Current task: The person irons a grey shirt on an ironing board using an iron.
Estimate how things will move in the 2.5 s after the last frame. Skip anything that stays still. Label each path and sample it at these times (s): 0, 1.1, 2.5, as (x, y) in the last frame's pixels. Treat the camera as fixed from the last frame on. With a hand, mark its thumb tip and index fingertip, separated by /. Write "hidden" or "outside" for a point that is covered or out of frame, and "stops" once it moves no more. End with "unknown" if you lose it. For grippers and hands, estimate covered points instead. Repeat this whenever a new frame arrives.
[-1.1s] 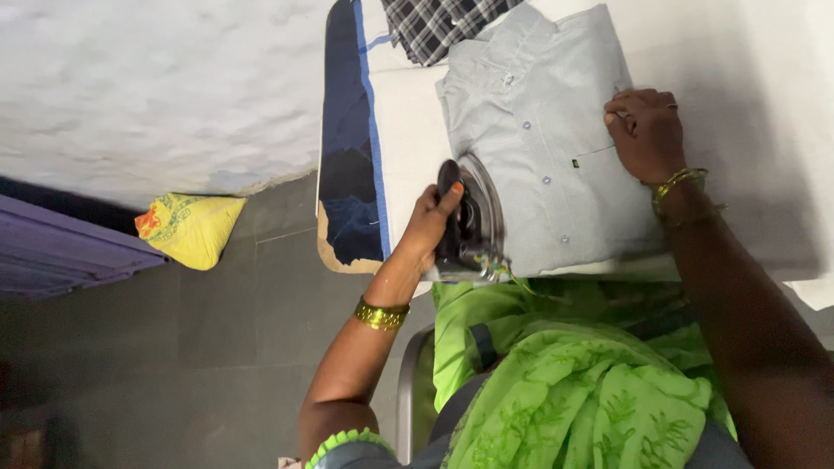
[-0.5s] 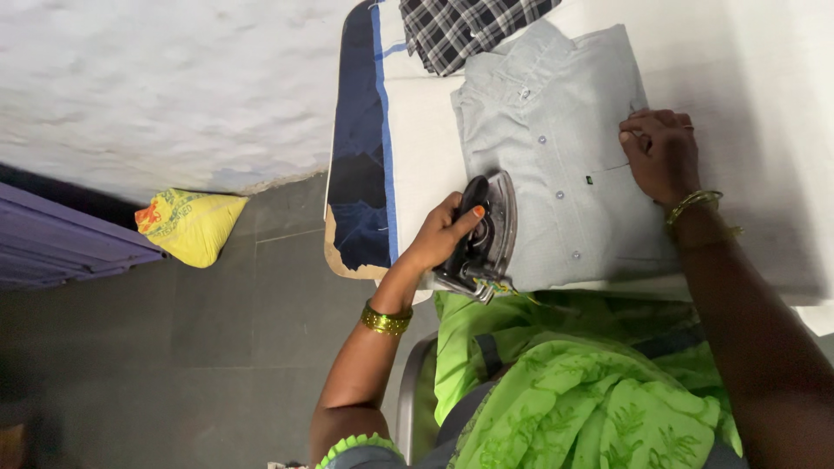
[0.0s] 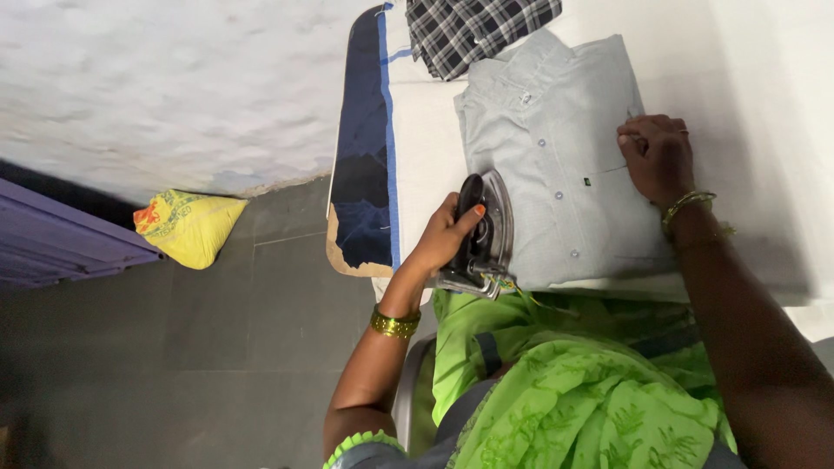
metal clothes iron with black handle: (481, 237) (622, 169) (663, 179)
left hand: (481, 209)/(475, 213) (616, 114)/(629, 127) (569, 181)/(540, 141)
right hand: (625, 139)/(624, 136) (697, 147)/(676, 146) (669, 161)/(689, 140)

